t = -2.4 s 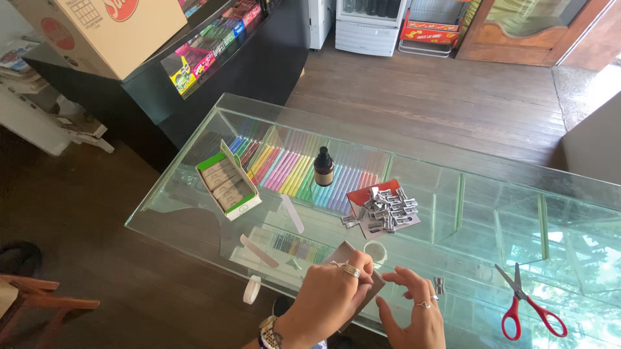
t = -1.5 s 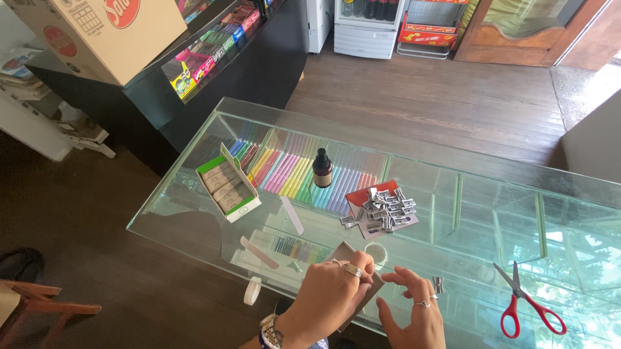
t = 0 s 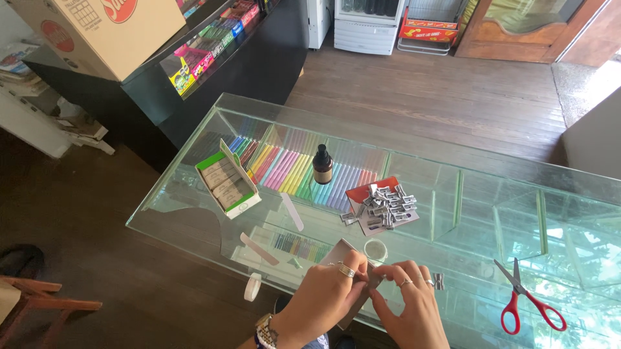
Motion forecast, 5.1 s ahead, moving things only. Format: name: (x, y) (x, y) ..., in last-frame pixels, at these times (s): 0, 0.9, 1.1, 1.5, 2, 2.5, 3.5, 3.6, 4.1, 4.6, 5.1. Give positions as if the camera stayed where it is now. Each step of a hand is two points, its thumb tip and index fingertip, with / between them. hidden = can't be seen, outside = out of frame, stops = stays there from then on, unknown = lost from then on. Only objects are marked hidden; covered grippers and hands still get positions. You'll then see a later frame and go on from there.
shallow gray cardboard box tray: (351, 283) (351, 284) (350, 283) (350, 283) (350, 283) (351, 283) (347, 285) (347, 285) (348, 288) (356, 294) (379, 306)
left hand: (366, 284)/(362, 274) (368, 281)/(365, 274) (367, 282)/(365, 273) (367, 278)/(363, 271) (370, 275)/(365, 272) (372, 272)/(368, 270) (377, 286)/(376, 265) (378, 287)/(376, 264) (372, 296)/(370, 262) (361, 273)/(365, 255) (365, 270)/(365, 267)
right hand: (373, 291)/(375, 274) (376, 292)/(374, 269) (375, 291)/(373, 267) (376, 293)/(373, 267) (376, 293)/(373, 266) (376, 292)/(373, 266) (393, 294)/(373, 279) (387, 289)/(376, 282) (389, 286)/(386, 284) (403, 290)/(379, 280) (397, 292)/(409, 266)

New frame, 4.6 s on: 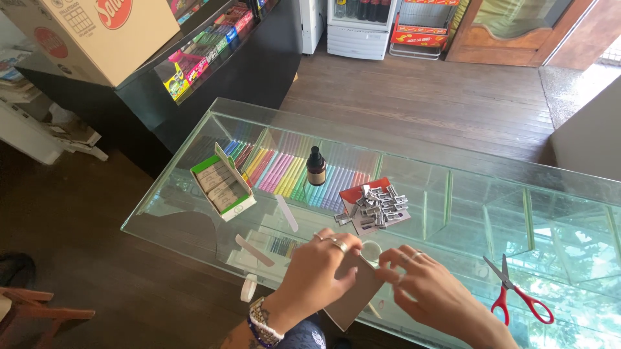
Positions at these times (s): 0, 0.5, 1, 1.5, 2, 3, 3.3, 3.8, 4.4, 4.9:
shallow gray cardboard box tray: (350, 290) (374, 302) (371, 302) (360, 289) (360, 287) (354, 280) (391, 288) (388, 284) (386, 296) (379, 296)
left hand: (355, 269)/(359, 251) (360, 267)/(359, 264) (374, 263)/(376, 253) (368, 257)/(372, 255) (366, 255)/(361, 259) (350, 248)/(356, 241) (393, 244)/(391, 245) (386, 243)/(385, 241) (366, 256)/(401, 279) (393, 286)/(404, 281)
right hand: (397, 285)/(373, 276) (391, 288)/(402, 262) (391, 275)/(398, 254) (389, 277)/(389, 254) (380, 268)/(387, 243) outside (415, 263)/(440, 229) (401, 243)/(401, 246) (399, 252)/(395, 253) (401, 260)/(394, 254)

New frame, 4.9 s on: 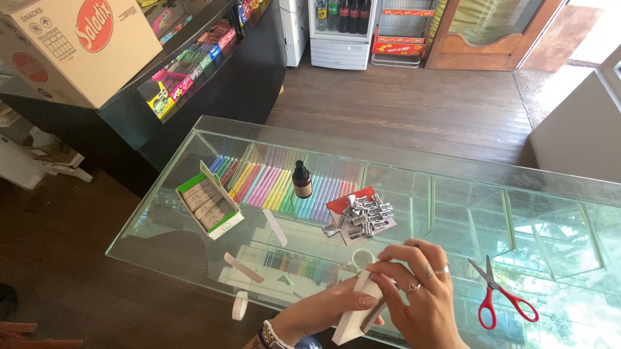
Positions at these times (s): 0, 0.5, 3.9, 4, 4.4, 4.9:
shallow gray cardboard box tray: (360, 307) (354, 293) (349, 288) (353, 292) (369, 294) (376, 301)
red-handled scissors: (496, 290) (496, 290) hidden (487, 304) (481, 302) (481, 302)
left hand: (374, 297)/(386, 290) (334, 278)/(372, 265) (333, 259)/(390, 251) (323, 250)/(394, 257) (331, 239)/(404, 256) (352, 262)/(395, 257)
right hand: (378, 271)/(372, 265) (511, 316)/(513, 292) unknown

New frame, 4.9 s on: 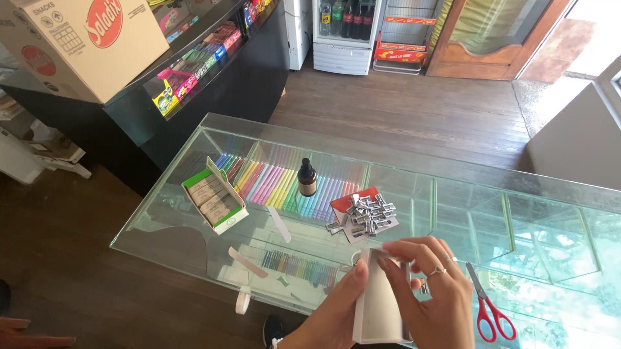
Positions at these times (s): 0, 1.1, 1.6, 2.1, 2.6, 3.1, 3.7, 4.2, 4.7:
shallow gray cardboard box tray: (381, 298) (369, 288) (368, 287) (369, 287) (366, 287) (355, 301) (350, 317) (349, 322) (364, 322)
left hand: (359, 258)/(401, 255) (349, 249)/(392, 250) (349, 249)/(384, 236) (348, 252)/(382, 235) (345, 255)/(395, 242) (363, 280)/(383, 279) (369, 309)/(388, 296) (372, 323)/(372, 319) (362, 262)/(404, 283)
right hand: (387, 259)/(383, 251) (372, 256)/(369, 259) (370, 250)/(369, 244) (370, 247)/(368, 242) (369, 244)/(369, 247) (373, 260)/(366, 255) (377, 276)/(371, 273) (383, 289)/(370, 283) (396, 287)/(384, 286)

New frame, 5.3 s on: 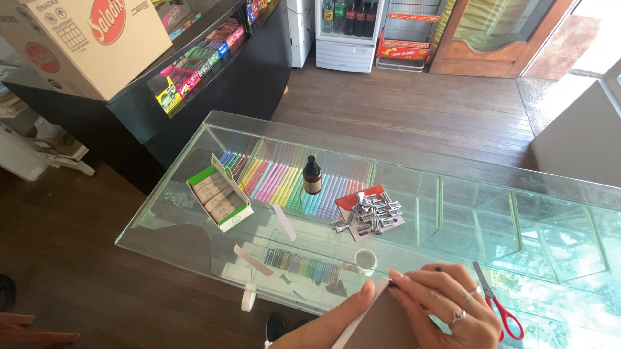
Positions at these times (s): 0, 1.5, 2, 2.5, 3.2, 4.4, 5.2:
shallow gray cardboard box tray: (382, 326) (386, 311) (369, 310) (369, 313) (370, 307) (361, 304) (345, 295)
left hand: (370, 269)/(404, 286) (348, 252)/(388, 262) (360, 264)/(363, 257) (362, 267)/(364, 264) (359, 272)/(375, 262) (369, 268)/(373, 252) (359, 261)/(358, 245)
right hand: (394, 285)/(394, 277) (411, 279)/(414, 296) (394, 281)/(388, 255) (386, 273)/(382, 264) (390, 266)/(384, 262) (390, 271)/(384, 259) (376, 264)/(371, 266)

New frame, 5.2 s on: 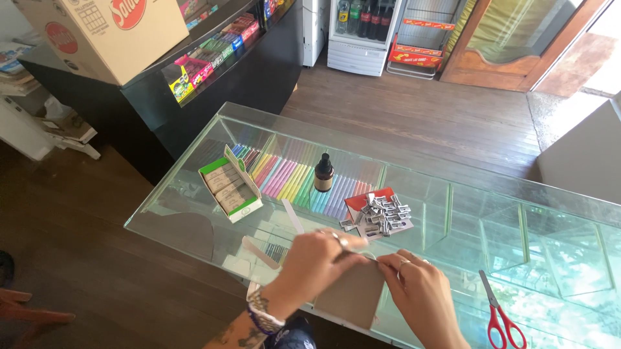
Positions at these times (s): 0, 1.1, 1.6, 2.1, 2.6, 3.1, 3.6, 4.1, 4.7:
shallow gray cardboard box tray: (350, 294) (341, 290) (346, 291) (358, 298) (359, 297) (359, 296) (359, 296) (366, 305) (369, 295)
left hand: (368, 261)/(366, 244) (337, 251)/(352, 246) (334, 252)/(344, 245) (358, 264)/(356, 250) (344, 262)/(355, 258) (348, 257)/(347, 260) (330, 258)/(346, 237) (322, 282)/(336, 257) (346, 276)/(346, 264)
right hand: (383, 265)/(378, 266) (352, 286)/(350, 258) (372, 306)/(386, 290) (367, 268)/(368, 260) (382, 266)/(371, 266) (370, 264)/(367, 265) (375, 267)/(370, 251) (370, 344)/(404, 319) (406, 287)/(399, 265)

